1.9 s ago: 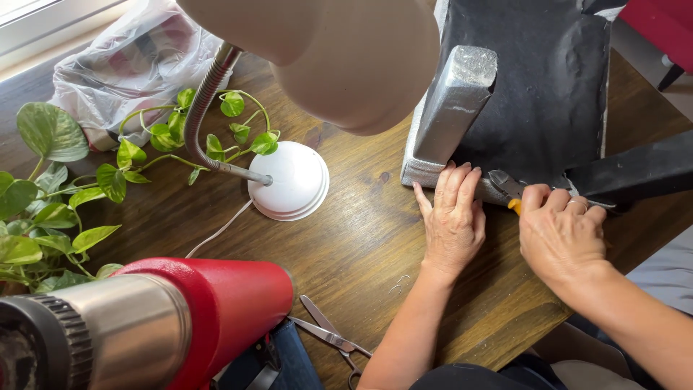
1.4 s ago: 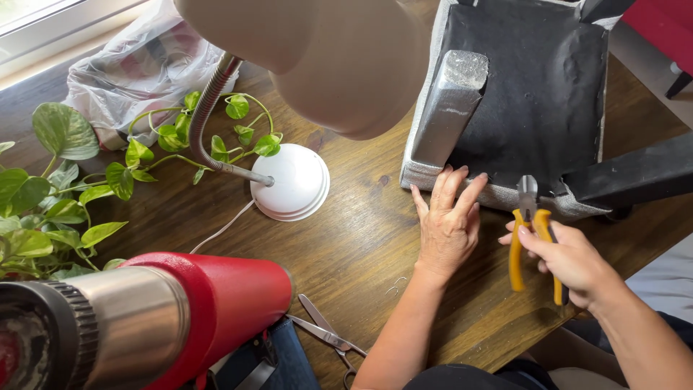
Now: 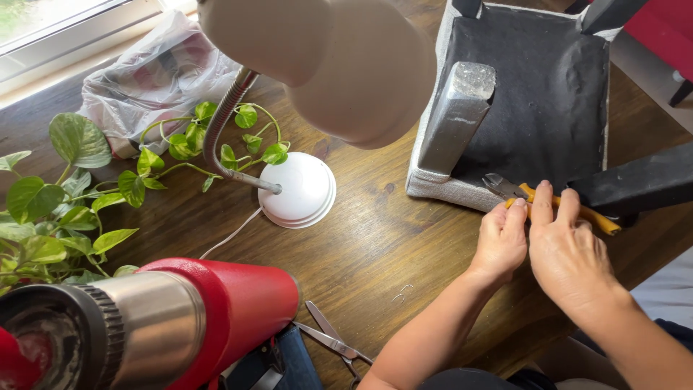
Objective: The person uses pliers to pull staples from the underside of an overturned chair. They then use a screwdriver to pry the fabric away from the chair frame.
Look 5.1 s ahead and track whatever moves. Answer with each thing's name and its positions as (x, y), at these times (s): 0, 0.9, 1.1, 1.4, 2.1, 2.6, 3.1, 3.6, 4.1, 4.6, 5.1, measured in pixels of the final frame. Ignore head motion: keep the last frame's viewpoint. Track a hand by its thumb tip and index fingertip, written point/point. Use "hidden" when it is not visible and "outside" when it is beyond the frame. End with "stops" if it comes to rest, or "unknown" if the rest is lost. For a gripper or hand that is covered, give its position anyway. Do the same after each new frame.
small upholstered chair with black legs: (523, 106) (523, 106) (523, 106) (523, 106) (535, 111) (533, 111) (536, 111) (533, 108) (531, 107) (532, 109) (530, 114)
yellow-handled pliers: (533, 199) (532, 202) (524, 198) (523, 197) (518, 197) (545, 184) (530, 293) (502, 227) (503, 200) (494, 199) (512, 167)
left hand: (520, 200)/(527, 221) (521, 200)/(515, 228) (522, 199)/(516, 229) (521, 199)/(514, 228) (482, 145)/(419, 114) (465, 143)/(421, 123) (466, 143)/(425, 113) (449, 133)/(403, 102) (449, 137)/(413, 106) (448, 133)/(413, 113) (448, 137)/(407, 107)
right hand: (541, 221)/(548, 185) (558, 224)/(548, 186) (554, 218)/(548, 187) (556, 223)/(550, 198) (544, 240)/(550, 196) (583, 216)/(588, 212) (548, 340)/(508, 289) (498, 278)/(488, 235) (521, 243)/(523, 226) (524, 234)/(519, 202) (555, 182)/(559, 186)

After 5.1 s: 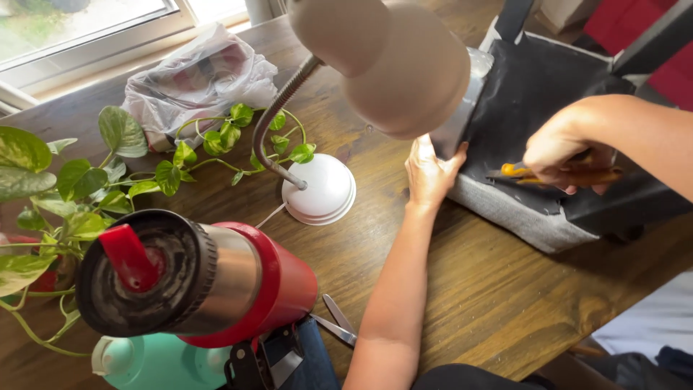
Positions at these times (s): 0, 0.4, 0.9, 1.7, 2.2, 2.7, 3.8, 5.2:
yellow-handled pliers: (527, 173) (515, 196) (501, 199) (513, 263) (524, 277) (562, 288) (558, 274) (563, 230)
left hand: (465, 147)/(427, 119) (474, 152)/(430, 120) (478, 165)/(430, 125) (472, 193)/(436, 175) (501, 238)/(499, 240) (513, 246)/(514, 249) (526, 254)/(528, 252) (549, 216)/(549, 240)
right hand: (568, 187)/(571, 192) (536, 216)/(544, 203) (516, 234)/(531, 202) (506, 292)/(508, 255) (524, 302)/(511, 269) (600, 285)/(532, 286) (568, 286)/(558, 293) (590, 243)/(548, 246)

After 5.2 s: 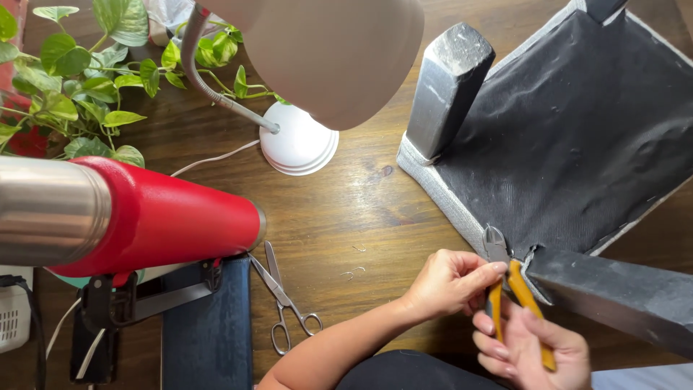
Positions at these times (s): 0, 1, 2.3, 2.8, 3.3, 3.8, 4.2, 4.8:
yellow-handled pliers: (509, 287) (494, 276) (489, 278) (452, 307) (495, 332) (513, 319) (518, 323) (516, 314)
left hand: (504, 265)/(492, 288) (490, 246)/(481, 271) (481, 252)/(501, 259) (427, 248)/(451, 259) (365, 256)/(358, 259) (495, 268)/(514, 256) (497, 267)/(508, 261) (510, 270)/(501, 275)
right hand: (526, 315)/(485, 295) (510, 290)/(469, 264) (476, 306)/(494, 285) (462, 330)/(428, 312) (508, 347)/(463, 310) (523, 331)/(484, 299) (537, 336)/(489, 309) (534, 317)/(487, 294)

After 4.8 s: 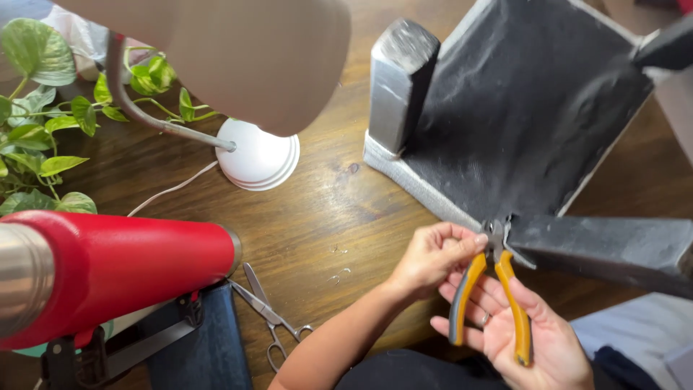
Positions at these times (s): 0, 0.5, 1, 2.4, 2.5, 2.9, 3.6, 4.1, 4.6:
small upholstered chair with black legs: (511, 114) (511, 114) (511, 114) (511, 114) (511, 114) (511, 114) (539, 111) (539, 100) (531, 102)
yellow-handled pliers: (494, 282) (495, 282) (492, 296) outside outside outside outside outside outside
left hand: (482, 241)/(475, 247) (452, 220)/(466, 199) (439, 211)/(465, 196) (347, 282)/(323, 262) (365, 303)/(324, 260) (354, 246)/(353, 229) (515, 239)/(521, 220) (506, 210)/(511, 202) (440, 130)/(344, 74)
right hand: (510, 281)/(464, 268) (485, 291)/(457, 277) (447, 279)/(451, 262) outside/(437, 355) outside/(448, 354) outside/(499, 362) (633, 301)/(647, 272) (620, 234)/(648, 199) (609, 215)/(644, 199)

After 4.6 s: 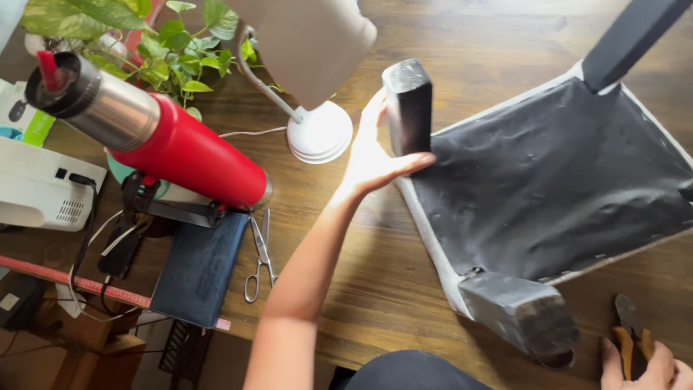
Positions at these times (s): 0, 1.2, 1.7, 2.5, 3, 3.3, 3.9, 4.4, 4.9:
small upholstered chair with black legs: (547, 184) (501, 186) (528, 182) (490, 174) (487, 163) (487, 160) (482, 154) (478, 152) (488, 145)
yellow-handled pliers: (631, 338) (627, 321) stops
screwdriver with black ring handle: (543, 336) (543, 336) (543, 336) (543, 336) (546, 314) (545, 376) (545, 327) (561, 320) (550, 271)
left hand: (430, 159)/(385, 92) (516, 342)/(520, 275) (477, 250)/(483, 239) (398, 238)/(367, 210) (395, 217)/(383, 185) (401, 217)/(369, 220) (474, 238)/(486, 225) (470, 236)/(481, 228) (456, 150)/(461, 131)

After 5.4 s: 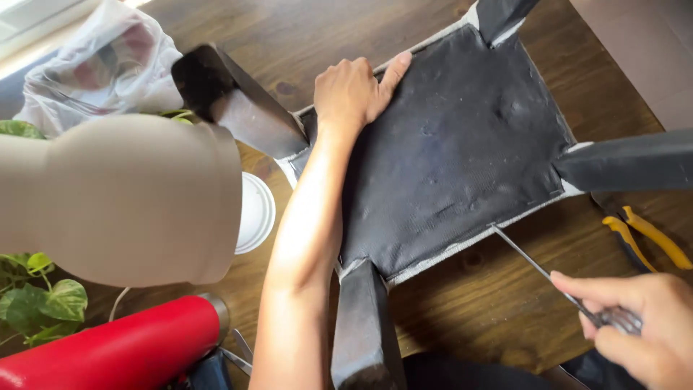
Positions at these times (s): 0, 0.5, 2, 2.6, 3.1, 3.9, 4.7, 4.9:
screwdriver with black ring handle: (574, 299) (525, 314) (616, 284) (597, 269) (560, 275) (578, 275) (585, 277) (578, 276)
left hand: (405, 59)/(366, 99) (419, 81)/(364, 105) (417, 79)/(358, 106) (420, 79)/(360, 104) (420, 78)/(363, 104) (419, 78)/(361, 102) (412, 68)/(366, 103) (412, 68)/(365, 104)
right hand: (600, 342)/(549, 282) (537, 356)/(522, 304) (623, 322)/(599, 270) (625, 321)/(587, 264) (571, 307)/(559, 279) (607, 329)/(579, 277) (610, 326)/(581, 272) (607, 336)/(575, 271)

